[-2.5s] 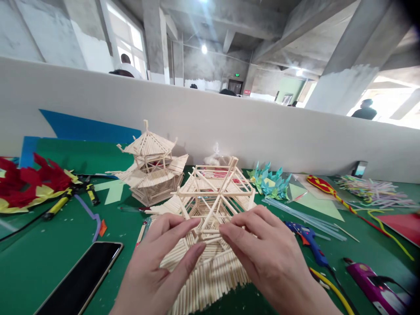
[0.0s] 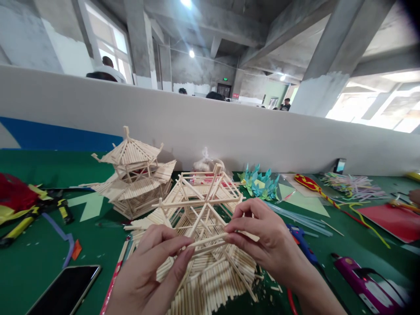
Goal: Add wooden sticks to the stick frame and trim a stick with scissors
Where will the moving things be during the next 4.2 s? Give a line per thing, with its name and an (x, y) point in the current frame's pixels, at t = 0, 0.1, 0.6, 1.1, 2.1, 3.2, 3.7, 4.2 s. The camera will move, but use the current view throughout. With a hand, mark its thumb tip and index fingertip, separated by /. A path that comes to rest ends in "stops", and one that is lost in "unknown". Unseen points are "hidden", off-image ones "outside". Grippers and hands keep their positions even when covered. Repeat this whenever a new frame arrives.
left hand: (190, 251)/(198, 239) (190, 251)/(198, 240) (191, 250)/(201, 241) (192, 253)/(197, 239) (189, 251)/(196, 241) (190, 249)/(196, 244) (193, 248)/(199, 248) (197, 247)/(196, 254)

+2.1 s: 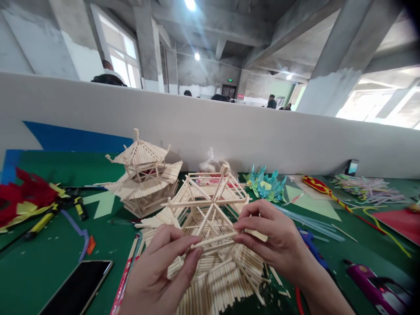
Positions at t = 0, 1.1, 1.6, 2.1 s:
left hand: (197, 250)/(204, 241) (199, 248)/(204, 243) (201, 247)/(207, 247) (205, 246)/(205, 252)

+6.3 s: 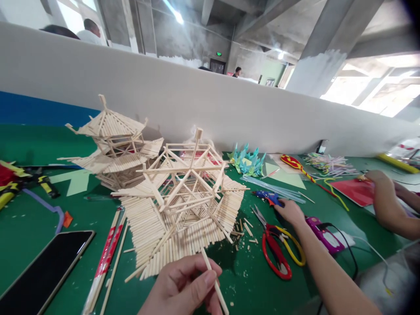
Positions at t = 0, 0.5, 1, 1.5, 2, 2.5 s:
short wooden stick: hidden hidden hidden (206, 272) (216, 278) (218, 297)
red and yellow handled scissors: (274, 238) (272, 238) (298, 254) (288, 271) (274, 263) (243, 274)
right hand: (274, 201)/(276, 199) (283, 245)/(283, 242) (299, 269)/(288, 244) (280, 296)/(271, 252) (241, 276)/(243, 274) (227, 284)/(236, 259)

